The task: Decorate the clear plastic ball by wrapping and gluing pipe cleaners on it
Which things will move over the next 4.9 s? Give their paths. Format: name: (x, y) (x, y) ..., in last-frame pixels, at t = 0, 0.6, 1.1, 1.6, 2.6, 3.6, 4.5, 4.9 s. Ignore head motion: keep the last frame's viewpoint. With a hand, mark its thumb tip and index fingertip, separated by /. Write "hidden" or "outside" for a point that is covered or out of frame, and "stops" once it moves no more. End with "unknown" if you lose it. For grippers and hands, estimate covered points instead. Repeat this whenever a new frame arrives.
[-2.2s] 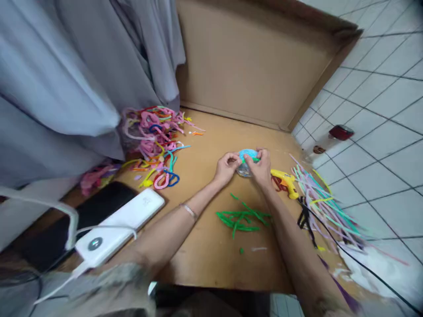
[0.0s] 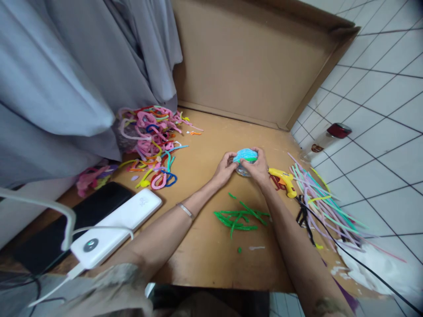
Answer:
left hand: (241, 163)/(236, 157) (241, 162)/(236, 157) (239, 159)/(235, 156) (240, 158)/(235, 154) (226, 155)/(228, 155) (230, 156)/(231, 157) (231, 156)/(231, 161) (231, 156)/(231, 161)
right hand: (241, 160)/(250, 150) (241, 160)/(249, 150) (240, 160)/(248, 150) (245, 155)/(248, 149) (244, 155)/(243, 145) (248, 162)/(245, 152) (249, 161)/(243, 154) (247, 163)/(242, 155)

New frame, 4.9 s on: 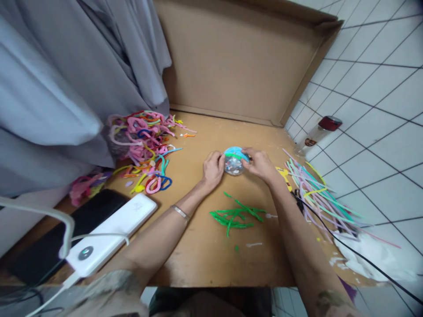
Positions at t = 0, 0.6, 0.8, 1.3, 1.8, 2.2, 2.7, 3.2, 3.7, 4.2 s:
left hand: (224, 156)/(225, 160) (223, 156)/(225, 160) (223, 156)/(225, 160) (224, 157)/(225, 162) (225, 158)/(226, 163) (228, 159)/(228, 163) (231, 157)/(225, 164) (229, 156)/(223, 152) (227, 154)/(226, 151) (218, 154)/(216, 153)
right hand: (241, 161)/(236, 154) (240, 159)/(236, 154) (242, 159)/(237, 153) (240, 157)/(240, 153) (239, 156)/(244, 152) (237, 156)/(246, 151) (234, 157)/(244, 151) (257, 142)/(245, 151) (257, 146)/(251, 147) (250, 152)/(253, 149)

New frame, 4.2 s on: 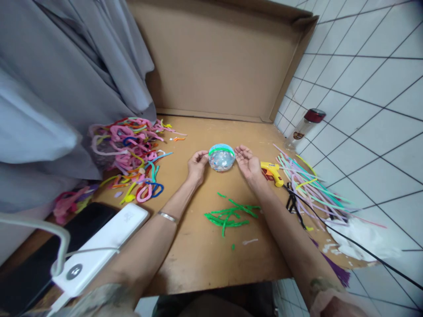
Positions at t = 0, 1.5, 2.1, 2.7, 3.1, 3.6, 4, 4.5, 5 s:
clear plastic ball with blue and green pipe cleaners: (221, 158) (225, 162) (222, 164) (209, 153) (211, 153) (210, 153) (211, 154) (213, 154) (215, 156)
right hand: (240, 151)/(243, 147) (223, 161)/(233, 140) (223, 161)/(228, 142) (219, 160)/(217, 160) (219, 161)/(216, 160) (219, 161)/(220, 162) (219, 162)/(221, 163) (218, 163)/(223, 164) (219, 160)/(226, 148)

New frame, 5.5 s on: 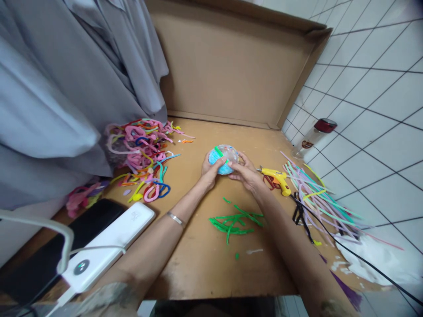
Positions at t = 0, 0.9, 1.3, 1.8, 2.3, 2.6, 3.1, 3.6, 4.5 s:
clear plastic ball with blue and green pipe cleaners: (223, 159) (217, 156) (219, 157) (222, 158) (233, 166) (237, 167) (236, 167) (235, 167) (228, 163)
yellow hot glue gun: (278, 177) (278, 177) (276, 175) (284, 162) (275, 162) (267, 162) (264, 164) stops
left hand: (224, 158)/(218, 150) (213, 150)/(214, 148) (217, 152)/(215, 149) (221, 155)/(217, 152) (236, 164)/(224, 158) (242, 168)/(227, 158) (244, 169)/(227, 158) (244, 170)/(226, 158) (223, 155)/(227, 154)
right hand: (228, 162)/(233, 153) (233, 165)/(232, 162) (270, 176)/(283, 181) (279, 168)/(288, 169) unknown

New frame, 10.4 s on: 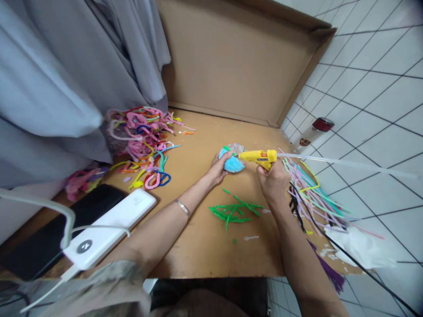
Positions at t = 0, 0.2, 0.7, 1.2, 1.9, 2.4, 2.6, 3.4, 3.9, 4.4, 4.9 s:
yellow hot glue gun: (260, 157) (261, 157) (262, 157) (275, 157) (268, 167) (269, 171) stops
left hand: (233, 150)/(235, 148) (233, 150)/(235, 148) (233, 150)/(235, 149) (232, 151)/(230, 150) (230, 160)/(226, 145) (227, 165)/(228, 150) (226, 165)/(231, 150) (222, 161)/(229, 147) (221, 165)/(227, 149) stops
right hand: (264, 166)/(265, 163) (264, 166)/(265, 164) (263, 166)/(266, 162) (270, 162)/(276, 161) (253, 160)/(257, 157) (225, 158)/(227, 139) (224, 161)/(227, 143) (225, 158)/(228, 148) (225, 158)/(229, 149) (226, 157)/(230, 149) (223, 162)/(229, 148)

